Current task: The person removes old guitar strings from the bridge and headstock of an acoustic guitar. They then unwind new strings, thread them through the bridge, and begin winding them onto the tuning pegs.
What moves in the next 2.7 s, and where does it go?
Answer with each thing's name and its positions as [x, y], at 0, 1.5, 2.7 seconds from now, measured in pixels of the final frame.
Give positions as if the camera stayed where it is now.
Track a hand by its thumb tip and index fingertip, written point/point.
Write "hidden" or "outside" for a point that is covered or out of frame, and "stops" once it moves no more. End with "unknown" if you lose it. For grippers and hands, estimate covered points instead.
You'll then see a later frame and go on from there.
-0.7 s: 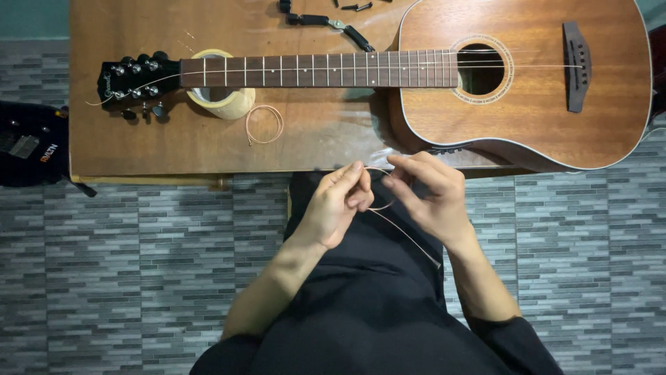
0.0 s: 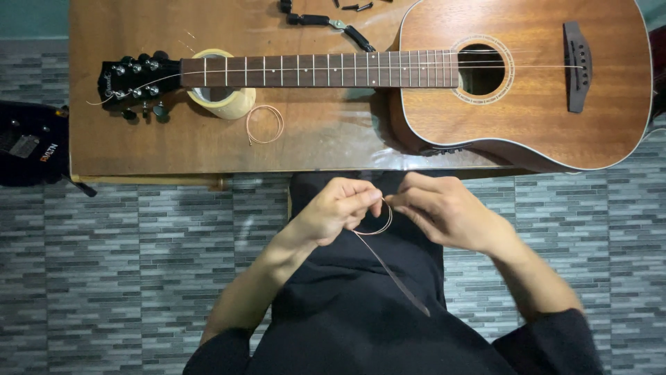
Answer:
bronze guitar string: [375, 219] [382, 205] [388, 201]
left hand: [377, 193]/[381, 212] [374, 183]/[378, 211] [374, 177]/[383, 198]
right hand: [395, 200]/[394, 209] [391, 198]/[390, 183] [399, 197]/[397, 187]

